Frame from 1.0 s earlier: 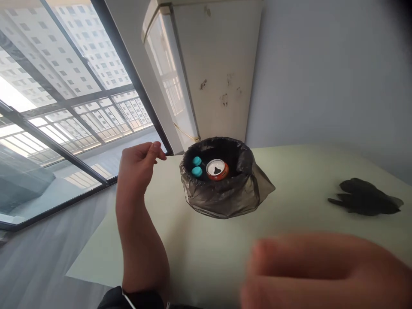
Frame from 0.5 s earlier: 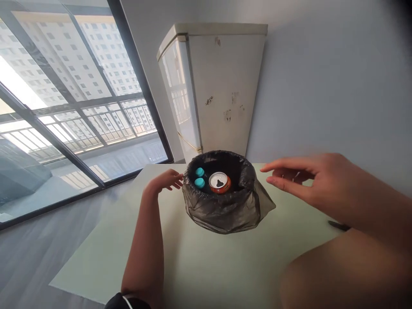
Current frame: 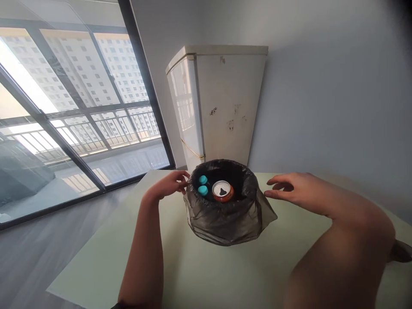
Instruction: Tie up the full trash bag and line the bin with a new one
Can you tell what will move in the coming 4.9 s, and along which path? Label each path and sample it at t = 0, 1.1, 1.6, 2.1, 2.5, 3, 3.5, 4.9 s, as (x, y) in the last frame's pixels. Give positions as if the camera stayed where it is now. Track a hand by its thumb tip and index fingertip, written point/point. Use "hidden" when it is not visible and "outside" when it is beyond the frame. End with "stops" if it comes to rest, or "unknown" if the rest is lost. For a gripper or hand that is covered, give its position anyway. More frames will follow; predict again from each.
filled black trash bag: (225, 206) (222, 185) (220, 188) (222, 195) (220, 190) (222, 177) stops
left hand: (188, 184)/(190, 181) (169, 155)/(172, 164) (161, 165)/(159, 162) (169, 206)/(178, 179) (172, 177)/(173, 172) (151, 152)/(153, 153) (145, 150)/(145, 150) (169, 177)/(190, 167)
right hand: (264, 191)/(269, 186) (287, 159)/(289, 168) (279, 179)/(272, 170) (270, 187)/(259, 171) (267, 177)/(263, 175) (290, 149)/(292, 152) (295, 150)/(310, 149) (336, 142)/(302, 135)

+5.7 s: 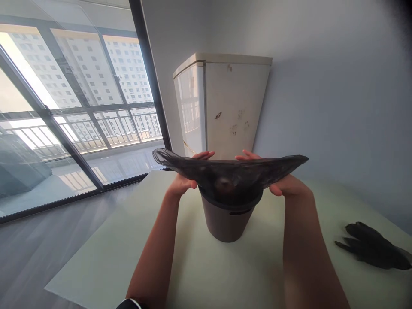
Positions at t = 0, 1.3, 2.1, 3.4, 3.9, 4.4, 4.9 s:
filled black trash bag: (230, 179) (228, 184) (229, 184) (231, 185) (234, 188) (235, 186) (236, 184)
left hand: (197, 186)/(210, 153) (207, 160)/(202, 179) (213, 163)/(221, 174) (223, 174)/(226, 167) (236, 177)/(232, 174) (227, 171)/(232, 169) (230, 174)/(237, 169)
right hand: (276, 191)/(246, 152) (258, 184)/(261, 203) (230, 164)/(240, 173) (224, 185)/(221, 156) (234, 151)/(239, 164) (233, 173)/(226, 158) (232, 156)/(240, 167)

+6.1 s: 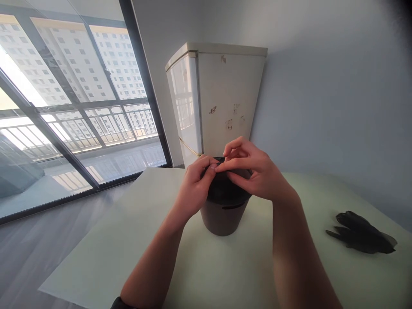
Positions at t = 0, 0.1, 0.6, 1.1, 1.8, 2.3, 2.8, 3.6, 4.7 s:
left hand: (219, 164)/(221, 175) (220, 165)/(222, 176) (216, 163)/(222, 165) (215, 164)/(210, 154) (209, 161)/(206, 153) (203, 162)/(202, 155) (199, 165)/(199, 160) (198, 159)/(197, 155) (192, 163)/(193, 161)
right hand: (230, 172)/(218, 173) (230, 171)/(217, 173) (231, 165)/(226, 169) (232, 159)/(233, 159) (231, 151)/(233, 150) (230, 158)/(233, 160) (236, 169)/(237, 173) (235, 169)/(233, 172) (244, 178)/(247, 186)

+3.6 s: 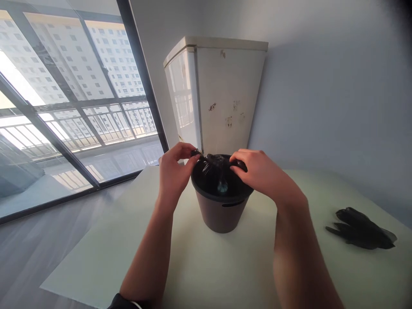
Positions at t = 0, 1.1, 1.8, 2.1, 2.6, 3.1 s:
left hand: (197, 156)/(196, 152) (191, 160)/(192, 158) (219, 161)/(213, 157) (211, 155)/(209, 150) (218, 166)/(217, 178) (213, 171)/(224, 161)
right hand: (235, 166)/(232, 169) (244, 175)/(247, 183) (222, 170)/(219, 172) (220, 159)/(224, 159) (213, 164)/(215, 154) (218, 172)/(216, 174)

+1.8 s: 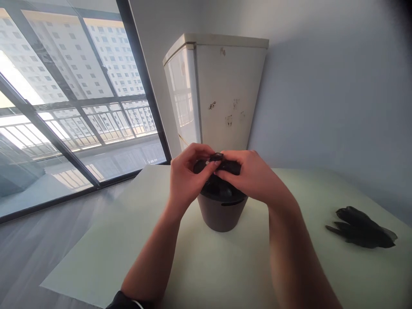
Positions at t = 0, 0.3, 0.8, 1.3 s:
left hand: (218, 160)/(212, 156) (210, 154)/(208, 149) (218, 165)/(216, 177) (212, 170)/(223, 160)
right hand: (221, 169)/(218, 171) (219, 158)/(223, 158) (212, 163)/(214, 153) (217, 171)/(215, 173)

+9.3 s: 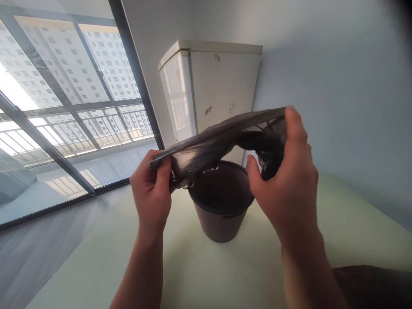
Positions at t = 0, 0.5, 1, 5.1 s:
empty black trash bag: (225, 144) (200, 171) (193, 180) (202, 193)
left hand: (170, 155)/(175, 170) (134, 152)/(138, 164) (106, 150)/(112, 155) (180, 192)/(180, 199)
right hand: (256, 159)/(286, 105) (273, 160)/(257, 158) (266, 167)/(259, 160) unknown

